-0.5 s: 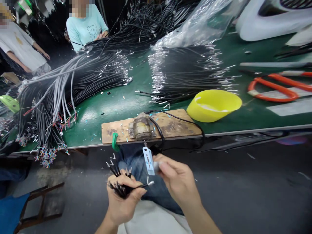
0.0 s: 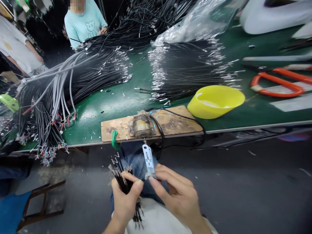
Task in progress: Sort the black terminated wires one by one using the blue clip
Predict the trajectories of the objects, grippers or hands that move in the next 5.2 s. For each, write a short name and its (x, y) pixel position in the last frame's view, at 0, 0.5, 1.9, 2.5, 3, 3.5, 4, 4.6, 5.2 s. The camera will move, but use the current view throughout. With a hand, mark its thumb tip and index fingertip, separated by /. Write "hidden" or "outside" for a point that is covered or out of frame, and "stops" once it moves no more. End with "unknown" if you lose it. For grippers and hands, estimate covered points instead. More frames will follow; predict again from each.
bundle of black wires: (127, 189) (129, 190) (125, 187) (128, 181) (130, 189) (140, 207) (134, 199) (129, 190) (132, 188)
left hand: (140, 181)/(138, 186) (140, 180)/(138, 189) (143, 185)/(141, 185) (146, 177)/(147, 179) (145, 181)/(149, 184) (150, 202)/(145, 206) (143, 186)/(138, 188) (138, 178)/(142, 191) (142, 178)/(142, 187)
right hand: (150, 176)/(150, 184) (148, 177)/(148, 181) (151, 155)/(149, 165) (151, 142)/(138, 154) (155, 166)/(156, 174) (142, 192)/(143, 201) (144, 179)/(149, 193) (148, 177)/(140, 175) (146, 174)/(151, 184)

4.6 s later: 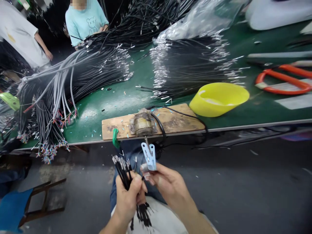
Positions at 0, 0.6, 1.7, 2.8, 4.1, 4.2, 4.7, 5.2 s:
bundle of black wires: (130, 187) (133, 186) (131, 187) (129, 184) (130, 186) (131, 188) (136, 201) (138, 205)
left hand: (139, 176)/(143, 188) (143, 176)/(142, 184) (146, 184)/(145, 191) (149, 182)/(146, 186) (145, 182)/(146, 186) (143, 182)/(147, 189) (152, 191)/(156, 191) (150, 196)/(145, 201)
right hand: (149, 175)/(141, 173) (147, 172)/(151, 182) (147, 175)/(155, 188) (153, 175)/(149, 178) (159, 163)/(162, 176) (157, 175)/(154, 178) (151, 183)/(150, 181) (149, 187)/(151, 200)

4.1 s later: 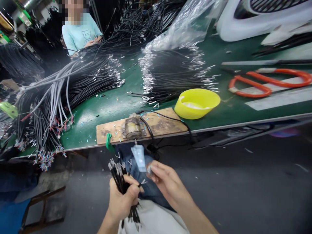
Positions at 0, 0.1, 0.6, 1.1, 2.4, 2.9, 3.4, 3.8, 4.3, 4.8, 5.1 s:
bundle of black wires: (124, 189) (125, 191) (130, 204) (132, 208) (128, 194) (129, 196) (130, 198) (128, 199) (125, 197) (125, 196) (124, 194)
left hand: (137, 184)/(140, 189) (136, 184)/(140, 191) (145, 193)/(149, 194) (143, 198)/(139, 204) (136, 182)/(138, 191) (138, 185)/(137, 191) (141, 189)/(142, 193) (139, 189)/(141, 197) (143, 190)/(140, 192) (138, 187)/(140, 196) (137, 185)/(138, 193)
right hand: (149, 166)/(153, 178) (147, 177)/(147, 180) (143, 185)/(142, 183) (140, 189)/(143, 201) (143, 176)/(140, 181) (141, 180)/(146, 190) (146, 183)/(142, 184) (145, 183)/(146, 183) (148, 177)/(150, 183) (148, 182)/(149, 191) (143, 185)/(142, 188)

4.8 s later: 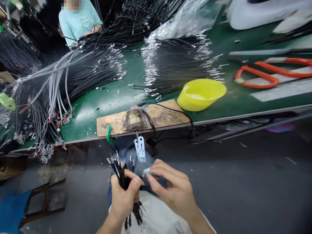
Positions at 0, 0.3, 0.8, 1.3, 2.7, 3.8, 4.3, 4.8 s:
bundle of black wires: (125, 186) (124, 183) (119, 173) (120, 170) (126, 182) (126, 176) (122, 172) (123, 171)
left hand: (137, 176)/(139, 185) (137, 175)/(138, 182) (139, 171)/(135, 171) (140, 167)/(137, 168) (136, 173)/(137, 180) (142, 171)/(144, 177) (142, 170)/(139, 171) (142, 168)/(140, 172)
right hand: (148, 172)/(149, 180) (142, 175)/(142, 178) (137, 138)/(137, 150) (143, 135)/(133, 146) (139, 168)/(143, 179) (145, 165)/(141, 169) (139, 136)/(131, 146) (145, 134)/(138, 147)

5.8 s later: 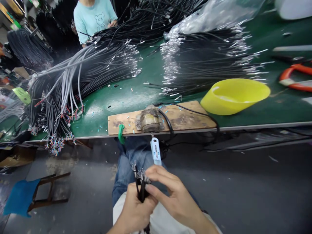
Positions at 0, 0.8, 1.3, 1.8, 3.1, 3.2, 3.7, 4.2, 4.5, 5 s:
bundle of black wires: (141, 194) (136, 189) (138, 190) (138, 188) (134, 172) (134, 172) (136, 179) (142, 189) (142, 188) (140, 186)
left hand: (156, 191)/(154, 204) (141, 178)/(141, 187) (143, 174)/(144, 187) (151, 181)/(145, 189) (155, 171)/(148, 174) (156, 171)/(150, 174) (154, 177)/(154, 172) (149, 181)/(152, 190) (148, 179)/(149, 190) (149, 177)/(147, 183)
right hand: (146, 181)/(146, 185) (151, 176)/(145, 181) (148, 172)/(143, 171) (149, 172)/(150, 177) (157, 136)/(145, 146) (159, 136)/(145, 146) (159, 158)/(159, 169) (152, 169)/(155, 181) (151, 170)/(155, 181) (156, 171)/(156, 186)

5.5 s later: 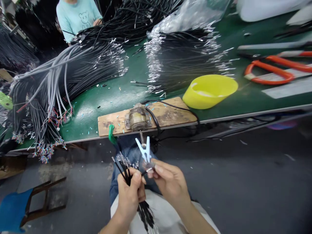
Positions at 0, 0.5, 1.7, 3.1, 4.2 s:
bundle of black wires: (133, 187) (136, 186) (127, 173) (129, 187) (132, 188)
left hand: (137, 171)/(141, 182) (148, 179)/(145, 186) (145, 167)/(144, 172) (135, 176)/(137, 185) (132, 169)/(135, 185)
right hand: (152, 166)/(146, 173) (148, 167)/(148, 174) (142, 137)/(138, 148) (144, 170)/(143, 172) (143, 170)/(139, 171)

